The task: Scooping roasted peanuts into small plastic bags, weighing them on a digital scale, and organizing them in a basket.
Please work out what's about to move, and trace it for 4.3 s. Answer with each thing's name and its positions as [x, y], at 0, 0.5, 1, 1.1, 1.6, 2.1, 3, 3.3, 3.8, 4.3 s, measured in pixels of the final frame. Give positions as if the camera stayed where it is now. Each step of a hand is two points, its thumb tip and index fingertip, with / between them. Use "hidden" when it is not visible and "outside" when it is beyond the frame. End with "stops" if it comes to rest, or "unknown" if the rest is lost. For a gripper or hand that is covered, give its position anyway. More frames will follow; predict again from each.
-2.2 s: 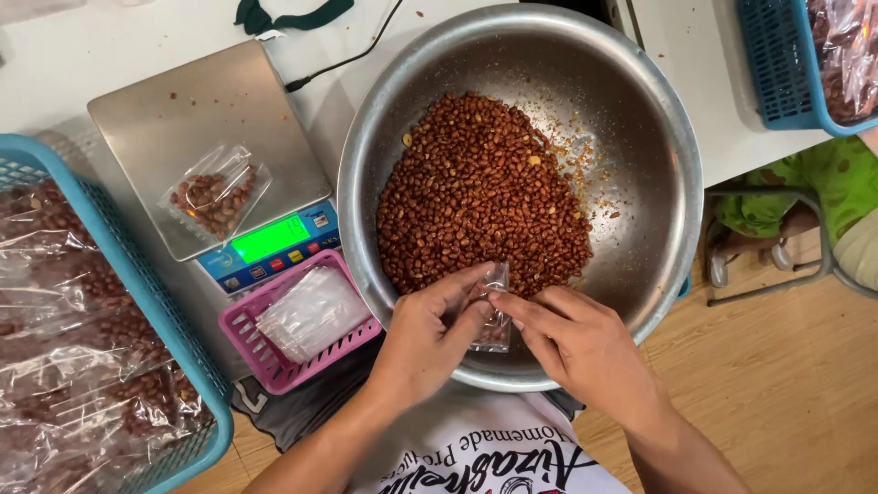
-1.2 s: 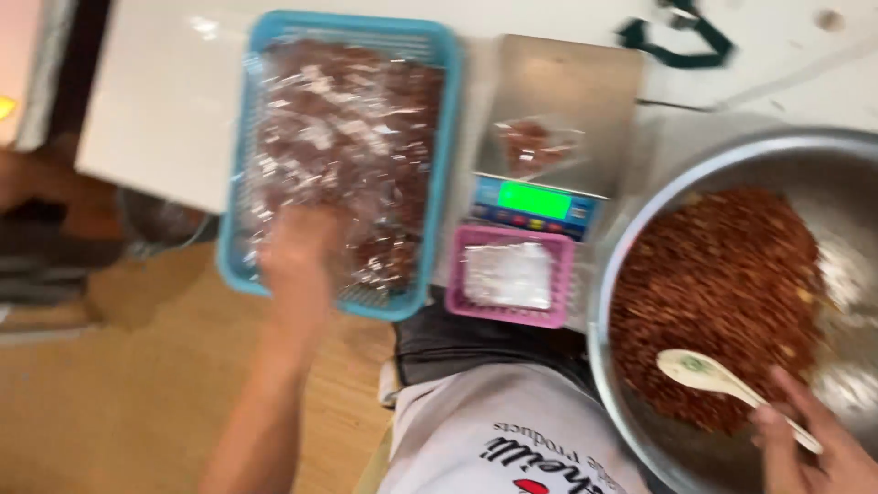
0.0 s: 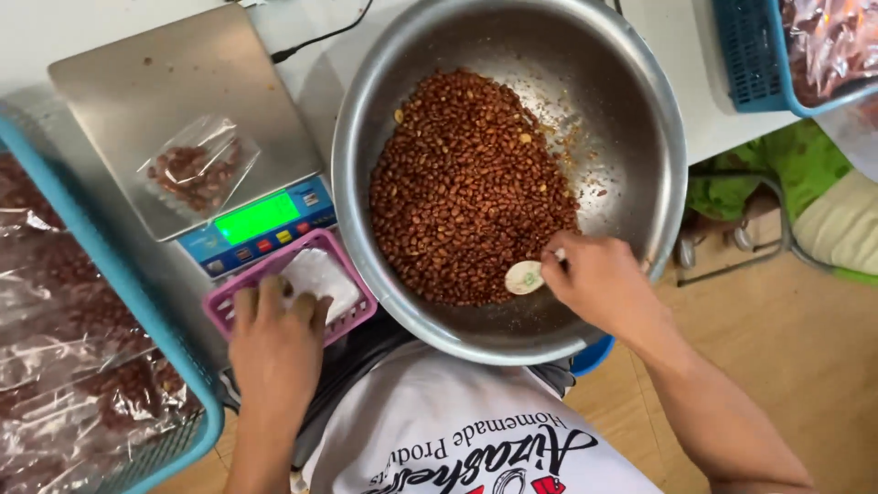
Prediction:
white plastic spoon: [538, 270] [482, 254] [557, 249] [568, 245] [598, 231] [566, 221] [536, 195] [531, 201] [510, 260] [473, 255]
small clear bag of peanuts: [200, 167] [200, 167] [200, 167] [200, 167] [200, 167] [216, 159] outside outside hidden hidden
small clear bag of peanuts: hidden [322, 300] [447, 278] [453, 276] [488, 253] [223, 127] [185, 160] stops
left hand: [323, 304]/[306, 309] [319, 324]/[317, 324] [432, 275]/[426, 265] [443, 272]/[437, 258] [503, 285]/[505, 233] [233, 116]/[202, 157] outside [5, 475]/outside [313, 298]/[302, 302] [309, 332]/[256, 296]
right hand: [551, 256]/[549, 265] [495, 252]/[480, 250] [600, 241]/[578, 237] [610, 237]/[591, 234] [662, 273]/[645, 274] [609, 242]/[605, 228] [574, 195]/[571, 186] [571, 201]/[560, 192] [527, 251]/[527, 246] [490, 253]/[475, 249]

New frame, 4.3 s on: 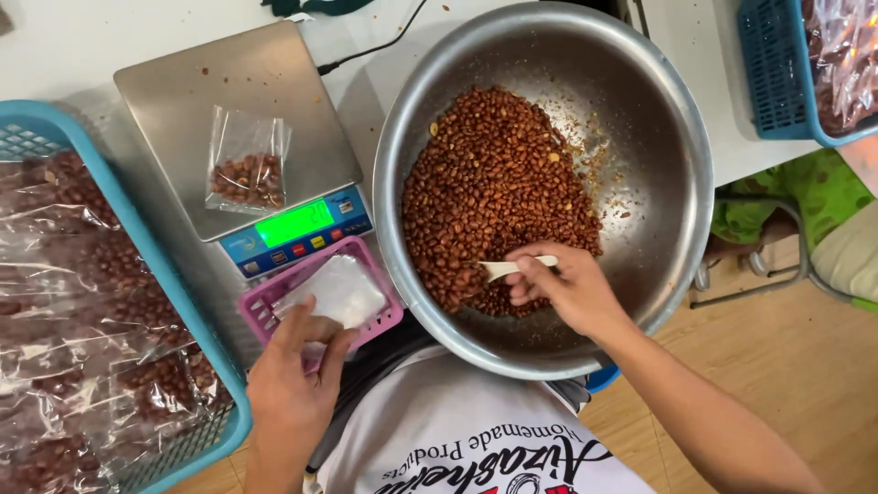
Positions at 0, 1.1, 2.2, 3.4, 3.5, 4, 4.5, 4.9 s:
white plastic spoon: [505, 268] [604, 253] [510, 302] [537, 285] [535, 281] [542, 263] [550, 276] [490, 277]
small clear bag of peanuts: [247, 167] [247, 167] [453, 263] [77, 441] [44, 457] [60, 468] hidden hidden
small clear bag of peanuts: [318, 336] [523, 264] [231, 159] stops
left hand: [349, 334]/[306, 298] [536, 296]/[541, 255] [474, 289]/[467, 224] [229, 331]/[243, 328] [49, 434]/[41, 401] [112, 444]/[46, 460] [343, 298]/[326, 304] [350, 335]/[312, 351]
right hand: [523, 266]/[507, 261] [661, 311]/[644, 296] [532, 317]/[514, 280] [564, 283]/[560, 241] [557, 277]/[551, 244] [570, 261]/[560, 237] [568, 271]/[563, 271] [501, 262]/[494, 271]

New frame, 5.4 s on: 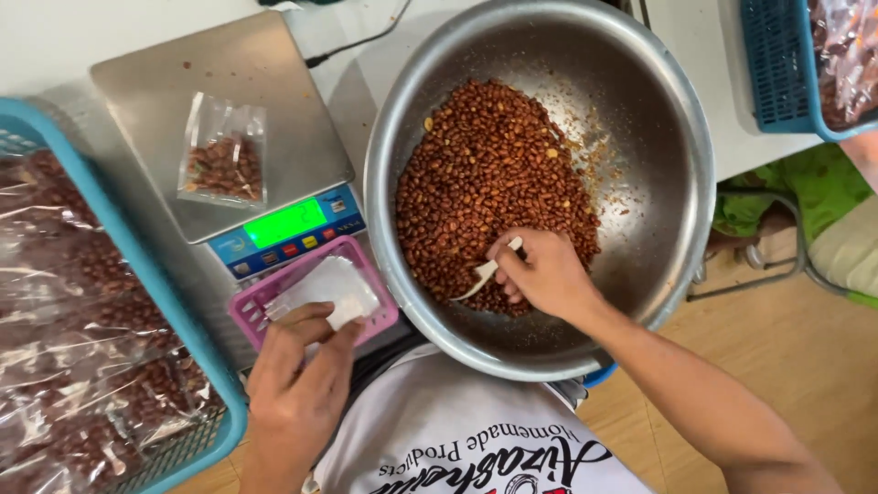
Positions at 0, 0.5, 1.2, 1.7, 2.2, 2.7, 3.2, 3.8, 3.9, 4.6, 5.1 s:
white plastic spoon: [486, 272] [530, 266] [573, 266] [606, 235] [525, 272] [524, 322] [546, 315] [574, 307] [574, 307] [536, 297] [512, 303]
small clear bag of peanuts: [224, 156] [224, 156] [224, 156] [243, 142] [264, 166] [509, 283] [510, 305] [521, 321] [517, 320] [238, 152] [215, 181]
small clear bag of peanuts: [322, 318] [440, 289] [517, 267] [225, 125] [225, 147] [227, 174] [227, 174] [227, 174] [227, 174] [247, 181] [373, 238]
left hand: [356, 329]/[348, 329] [423, 289]/[418, 286] [528, 299]/[534, 262] [264, 127]/[261, 156] [328, 208]/[216, 167] [521, 309]/[524, 263] [510, 298]/[529, 270] [516, 291]/[541, 301] [510, 289]/[533, 298] [247, 123]/[238, 136] [402, 266]/[321, 187]
right hand: [499, 254]/[490, 262] [565, 257]/[545, 257] [614, 317]/[615, 301] [650, 259]/[644, 247] [555, 276]/[542, 264] [553, 325]/[525, 300] [541, 320]/[515, 292] [551, 305]/[537, 267] [548, 304]/[535, 263] [566, 300]/[554, 263] [537, 307]/[522, 274]

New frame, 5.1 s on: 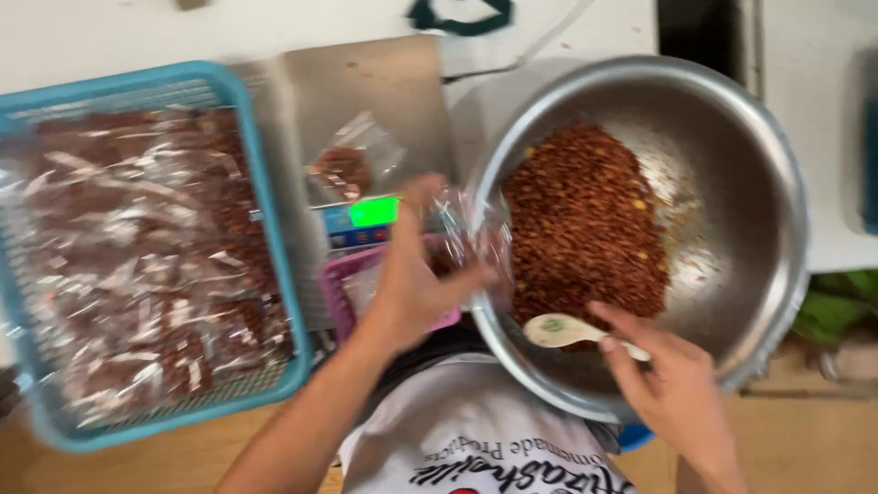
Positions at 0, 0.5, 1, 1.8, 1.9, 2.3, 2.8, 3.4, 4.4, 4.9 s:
white plastic spoon: [582, 333] hidden hidden [630, 373] [625, 364] [610, 336] [624, 322] [627, 304] [552, 262] [643, 294]
small clear bag of peanuts: [351, 162] [351, 162] [351, 162] [351, 162] [351, 162] [378, 157] [141, 157] [158, 360] hidden hidden
small clear bag of peanuts: [475, 240] [581, 337] [575, 329] [579, 350] [577, 352] [463, 257] [335, 150] stops
small clear bag of peanuts: hidden hidden hidden hidden hidden hidden hidden hidden [392, 261] [540, 290]
left hand: [491, 272]/[437, 186] [591, 345]/[595, 311] [585, 339]/[581, 295] [584, 312]/[604, 321] [581, 318]/[600, 328] [401, 137]/[382, 167] [155, 128]/[133, 150] [214, 347]/[173, 350] [404, 302]/[362, 254] [527, 276]/[527, 271]
right hand: [607, 344]/[598, 309] [620, 375]/[599, 340] [618, 375]/[590, 347] [603, 362]/[586, 325] [608, 351]/[593, 305] [642, 342]/[637, 304] [650, 313]/[653, 289] [665, 306]/[657, 291] [580, 266]/[560, 259] [688, 302]/[666, 290]

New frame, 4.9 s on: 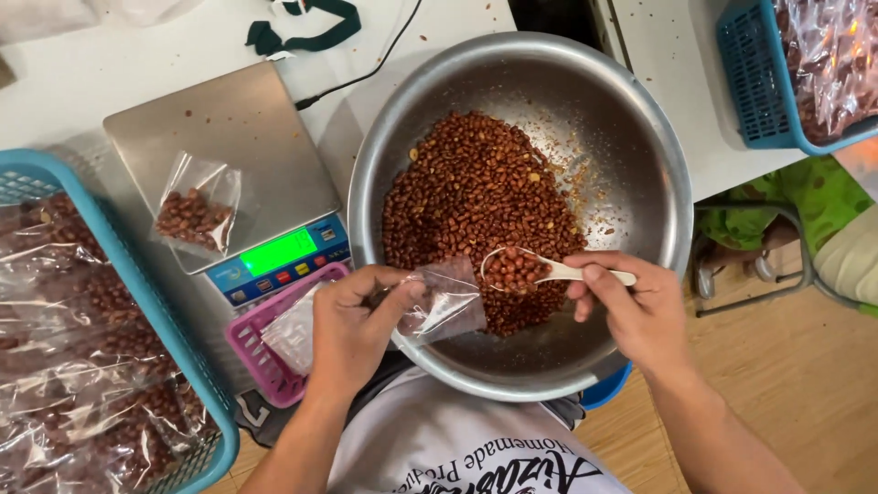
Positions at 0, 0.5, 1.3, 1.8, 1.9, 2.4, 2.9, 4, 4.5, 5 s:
white plastic spoon: [549, 270] [519, 274] [564, 235] [559, 243] [559, 237] [536, 230] [507, 197] [542, 260] [496, 271] [459, 258]
small clear bag of peanuts: [196, 209] [196, 209] [171, 211] [49, 214] outside [166, 409] [162, 416] stops
small clear bag of peanuts: [442, 299] [488, 279] [197, 194] [190, 205] stops
small clear bag of peanuts: hidden hidden hidden hidden hidden hidden hidden [433, 286] [464, 280] [357, 303]
left hand: [428, 287]/[427, 282] [487, 313]/[487, 251] [276, 206]/[259, 202] outside outside [197, 408]/[142, 414] [349, 324]/[339, 328] [417, 286]/[408, 281] [477, 312]/[480, 256] [372, 327]/[363, 286]
right hand: [589, 268]/[568, 260] [563, 322]/[542, 297] [603, 260]/[604, 244] [598, 254]/[589, 243] [600, 249]/[595, 236] [574, 238]/[567, 222] [524, 195]/[525, 191] [582, 256]/[562, 248] [549, 319]/[527, 295] [480, 255]/[472, 249]

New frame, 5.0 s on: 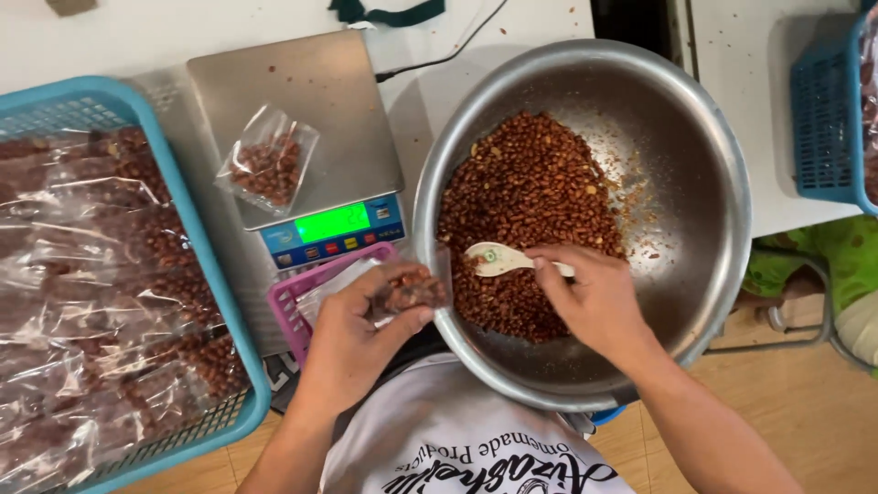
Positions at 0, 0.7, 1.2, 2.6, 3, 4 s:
white plastic spoon: [516, 259] [652, 244] [598, 271] hidden hidden [572, 275]
small clear bag of peanuts: [268, 162] [268, 162] [232, 89] [523, 329] [526, 340] [270, 176]
small clear bag of peanuts: [414, 288] [467, 272] [278, 160] [278, 160] [278, 160] [181, 83]
left hand: [431, 314]/[427, 272] [460, 261]/[471, 280] [269, 126]/[228, 88] [526, 302]/[542, 302] [530, 286]/[548, 325] [245, 139]/[185, 78]
right hand: [540, 261]/[529, 253] [710, 282]/[696, 271] [636, 299]/[630, 275] [561, 334]/[538, 300] [567, 329]/[555, 280] [597, 285]/[590, 270]

